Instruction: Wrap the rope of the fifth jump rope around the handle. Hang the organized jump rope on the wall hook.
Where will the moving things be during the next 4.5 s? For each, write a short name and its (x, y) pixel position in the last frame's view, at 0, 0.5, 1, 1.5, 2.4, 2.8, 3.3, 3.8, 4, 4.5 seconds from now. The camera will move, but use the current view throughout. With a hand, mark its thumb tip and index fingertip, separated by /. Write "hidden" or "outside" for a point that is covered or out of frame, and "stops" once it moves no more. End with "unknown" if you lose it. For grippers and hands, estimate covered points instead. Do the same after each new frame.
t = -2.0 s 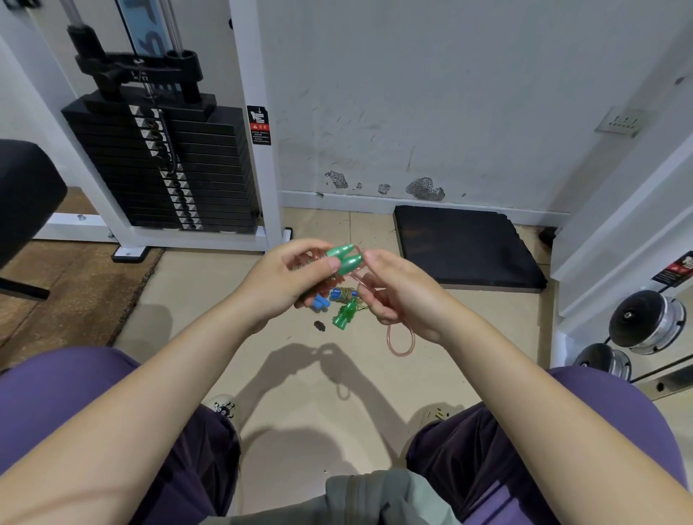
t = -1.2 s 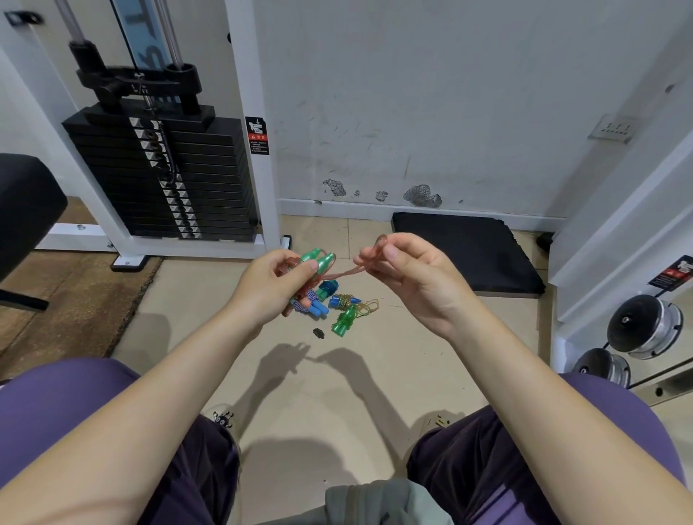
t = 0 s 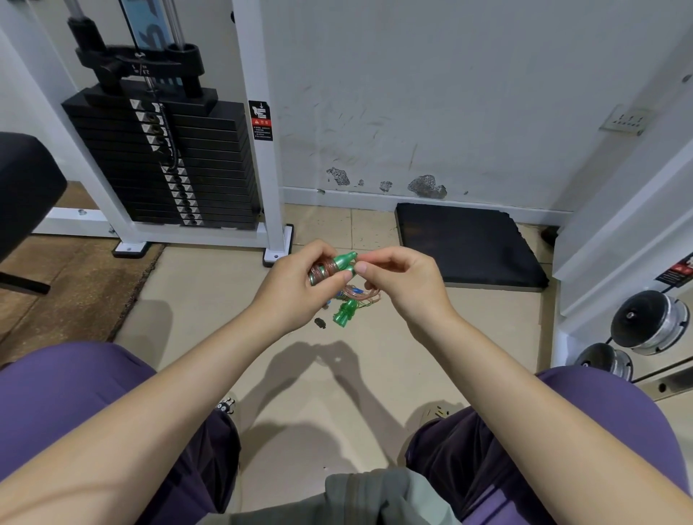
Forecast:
pink jump rope with green handles: (327, 270) (330, 278) (336, 286) (321, 338) (321, 291) (341, 265) (307, 276) (311, 277) (313, 281) (319, 283)
all-green jump rope: (345, 313) (345, 313) (345, 313) (345, 313) (345, 313) (345, 313) (345, 313) (359, 295) (350, 285) (347, 306)
yellow jump rope with blue handles: (349, 292) (349, 292) (349, 292) (349, 292) (349, 292) (349, 292) (349, 292) (349, 292) (349, 292) (338, 309)
left hand: (349, 273)/(336, 266) (348, 288)/(341, 280) (347, 293)/(340, 291) (373, 304)/(364, 327) (374, 284)/(349, 300) (348, 273)/(345, 269) (314, 277)/(312, 278) (318, 280)/(316, 279) (320, 282)/(318, 283) (323, 282)/(321, 283)
right hand: (357, 268)/(360, 262) (355, 281)/(350, 273) (400, 245)/(402, 251) (359, 256)/(368, 271) (395, 184)/(435, 211) (396, 200)/(412, 222) (349, 295)/(353, 302) (353, 286)/(352, 290) (342, 276)/(347, 284) (338, 302)/(337, 302)

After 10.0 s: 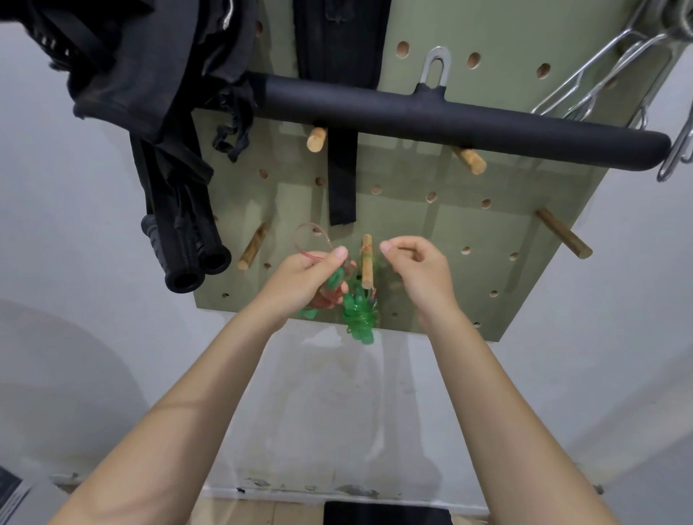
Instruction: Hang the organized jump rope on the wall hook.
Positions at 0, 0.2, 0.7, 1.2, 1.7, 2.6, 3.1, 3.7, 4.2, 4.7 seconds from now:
pink jump rope with green handles: (329, 288) (326, 312) (344, 320) (328, 314) (338, 290) (338, 299) stops
left hand: (344, 249)/(353, 272) (360, 275)/(355, 302) (345, 280)/(347, 290) (349, 261)/(353, 272) (349, 251)/(351, 248) outside outside outside outside outside
right hand: (383, 243)/(385, 247) (352, 244)/(346, 250) (373, 280)/(376, 287) (367, 261)/(364, 275) (369, 242)/(364, 252) outside outside outside outside outside

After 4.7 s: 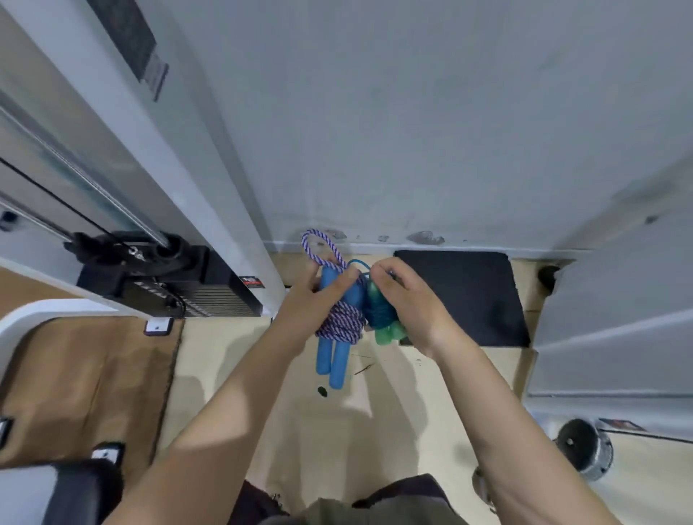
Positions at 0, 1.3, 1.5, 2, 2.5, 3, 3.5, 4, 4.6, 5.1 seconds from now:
dark blue jump rope with green handles: (381, 310) outside outside outside outside outside stops
striped jump rope with blue handles: (339, 320) outside outside outside outside outside outside outside outside outside
left hand: (358, 272)/(348, 268) outside outside outside outside outside outside outside outside outside
right hand: (370, 269)/(368, 282) outside outside outside outside outside outside outside outside outside

